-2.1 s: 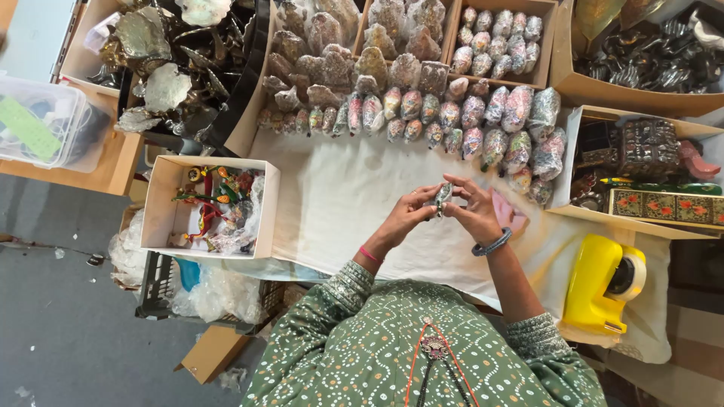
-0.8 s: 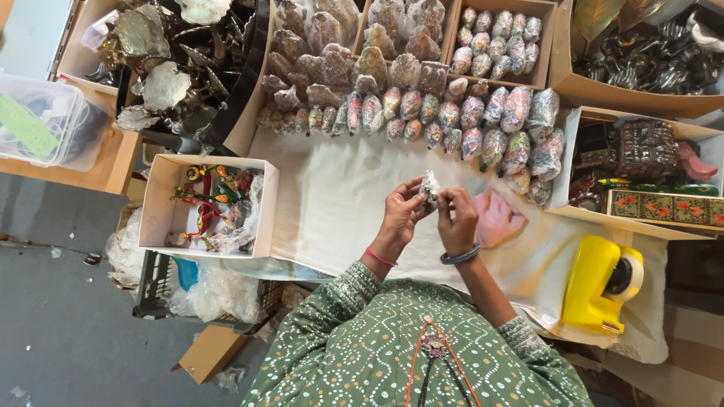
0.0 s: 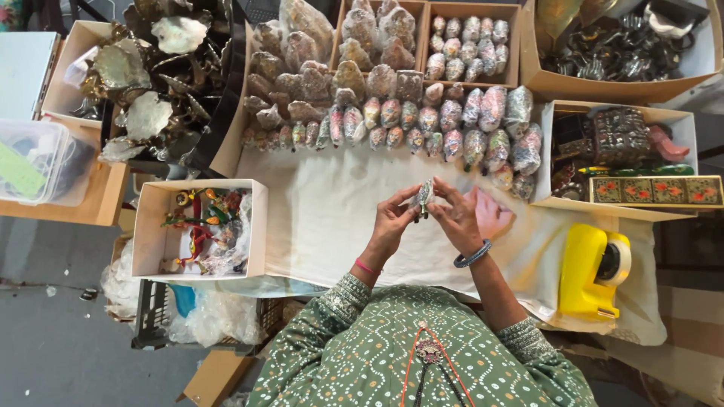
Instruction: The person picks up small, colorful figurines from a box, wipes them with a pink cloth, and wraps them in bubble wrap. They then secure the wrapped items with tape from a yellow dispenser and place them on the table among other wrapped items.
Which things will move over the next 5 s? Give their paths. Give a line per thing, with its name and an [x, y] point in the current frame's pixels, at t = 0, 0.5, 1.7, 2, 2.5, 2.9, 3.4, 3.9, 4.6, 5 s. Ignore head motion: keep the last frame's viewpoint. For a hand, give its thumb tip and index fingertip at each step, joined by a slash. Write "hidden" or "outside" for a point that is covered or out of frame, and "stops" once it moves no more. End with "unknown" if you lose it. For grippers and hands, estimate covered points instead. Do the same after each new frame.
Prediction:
small bubble-wrapped figurine: [425, 197] [427, 205] [434, 202] [438, 204] [436, 206] [411, 198] [416, 202] [417, 200] [432, 199] [433, 204]
strip of clear tape: hidden hidden hidden hidden hidden hidden hidden [616, 313] [516, 250] [455, 212]
left hand: [419, 208]/[421, 186] [423, 209]/[424, 200] [427, 212]/[427, 204] [429, 215]/[431, 204] [423, 217]/[424, 205] [402, 205]/[400, 196] [410, 209]/[406, 199] [410, 207]/[407, 198] [423, 208]/[419, 196] [432, 215]/[430, 203]
right hand: [429, 207]/[434, 178] [433, 205]/[431, 193] [436, 213]/[439, 184] [437, 214]/[441, 186] [436, 215]/[443, 190] [573, 271]/[576, 270] [617, 302]/[615, 302] [625, 314]/[620, 316] [569, 300]/[567, 300] [455, 212]/[456, 216]

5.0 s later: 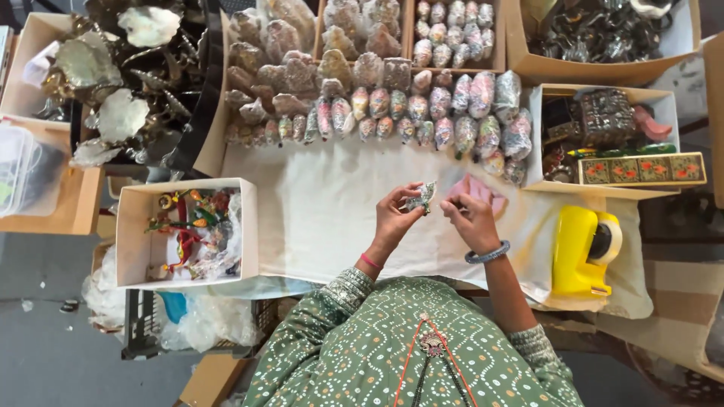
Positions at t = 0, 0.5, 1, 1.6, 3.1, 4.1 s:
strip of clear tape: [445, 203] [430, 198] hidden hidden hidden hidden
left hand: [423, 207]/[421, 196] [423, 206]/[420, 192] [419, 203]/[417, 194] [411, 193]/[407, 189] [408, 194]/[415, 190] [412, 205]/[422, 199]
right hand: [445, 204]/[446, 208] [432, 198]/[438, 204] [433, 199]/[438, 196] [409, 217]/[421, 186] [431, 202]/[431, 199] [423, 213]/[417, 183]

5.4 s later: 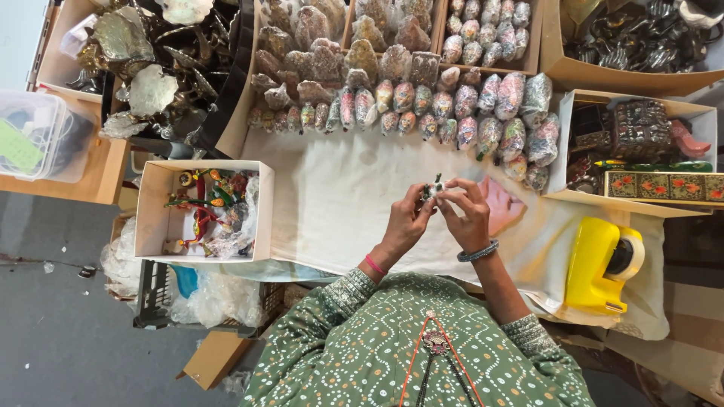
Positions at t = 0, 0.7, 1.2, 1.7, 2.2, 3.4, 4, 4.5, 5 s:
strip of clear tape: hidden hidden hidden hidden hidden hidden [625, 307] [572, 276] [514, 241]
left hand: [433, 199]/[431, 185] [409, 173]/[430, 181] [429, 188]/[438, 188] [428, 190]/[430, 185] [428, 191]/[430, 188] [418, 188]/[422, 187] [424, 189]/[429, 191] [429, 195]/[434, 192] [435, 199]/[438, 196]
right hand: [438, 200]/[440, 191] [441, 201]/[443, 181] [437, 200]/[448, 181] [441, 195]/[445, 188] [435, 193]/[439, 182] [627, 298]/[626, 296] [631, 309]/[626, 311] [618, 309]/[624, 311] [494, 234]/[494, 229]

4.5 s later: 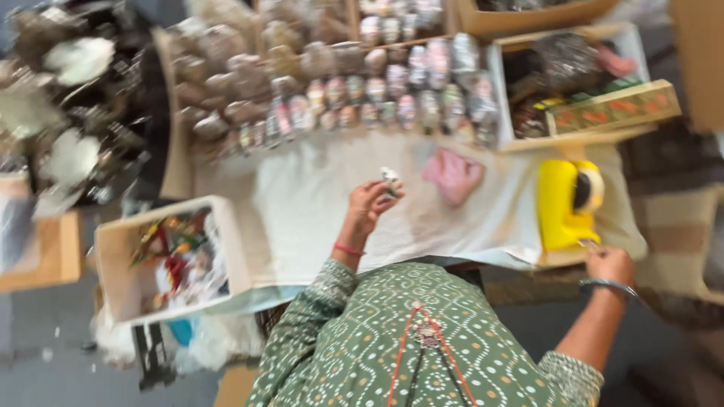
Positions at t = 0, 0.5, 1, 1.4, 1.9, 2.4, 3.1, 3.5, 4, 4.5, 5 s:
strip of clear tape: [537, 231] [472, 211] [400, 189] [399, 190] hidden hidden hidden hidden hidden hidden hidden
left hand: [384, 185]/[389, 180] [388, 188]/[392, 184] [387, 189]/[391, 186] [388, 188]/[393, 183] [388, 188]/[393, 183] [382, 184]/[387, 181] [381, 192]/[388, 171] [388, 196]/[392, 189] stops
right hand: [591, 251]/[597, 251] [453, 208]/[452, 203] [401, 192]/[401, 186] [400, 192]/[404, 186] [399, 186]/[406, 173] [396, 187]/[404, 175] [398, 188]/[395, 178] [395, 198]/[401, 184] [392, 202]/[393, 181] [401, 193]/[398, 186] [395, 190]/[396, 172]

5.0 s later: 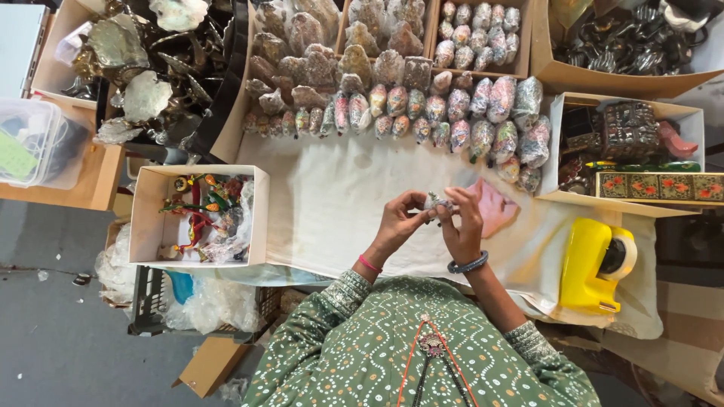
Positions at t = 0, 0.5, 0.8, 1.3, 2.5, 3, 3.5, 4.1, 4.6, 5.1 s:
small bubble-wrapped figurine: [438, 206] [431, 210] [434, 209] [419, 195] [412, 198] [399, 198] [398, 196] [435, 185] [404, 174] [396, 186]
left hand: [434, 212]/[431, 202] [435, 217]/[434, 203] [434, 217]/[433, 203] [418, 199]/[412, 189] [414, 202]/[407, 193] [404, 207]/[394, 191] [390, 215]/[390, 191] [361, 215]/[365, 210] [362, 195]/[371, 195] [384, 194]/[388, 186]
right hand: [440, 206]/[445, 188] [440, 210]/[439, 205] [438, 209]/[437, 201] [437, 208]/[443, 181] [416, 210]/[423, 186] [397, 209]/[402, 182] [399, 203]/[401, 185] [439, 192]/[444, 177] [415, 179]/[414, 166] [409, 192]/[406, 176]

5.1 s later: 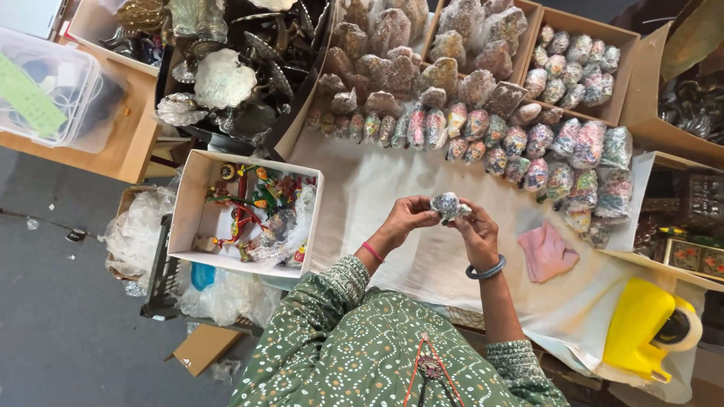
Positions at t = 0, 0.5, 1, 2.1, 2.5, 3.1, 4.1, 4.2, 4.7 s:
small bubble-wrapped figurine: [448, 207] [441, 209] [477, 168] [466, 159] stops
pink cloth: [547, 252] [547, 252] [547, 252] [547, 252] [527, 231] [485, 185] [503, 221] [503, 220] [490, 220]
loose piece of bubble wrap: [286, 233] [286, 233] [286, 233] [286, 233] [286, 233] [286, 233] [286, 233] [267, 233] [189, 212]
left hand: [433, 212]/[437, 205] [430, 212]/[431, 188] [394, 206]/[400, 200] [393, 209]/[398, 204] [388, 211]/[393, 206] [381, 240]/[379, 229] [242, 208]/[238, 204] [263, 214]/[254, 203] [181, 205]/[173, 199]
right hand: [462, 216]/[461, 199] [442, 217]/[448, 201] [471, 172]/[483, 163] [469, 184]/[482, 174] [513, 239]/[539, 227] [485, 196]/[493, 178] [494, 228]/[505, 219] [494, 226]/[505, 217] [481, 225]/[493, 216]

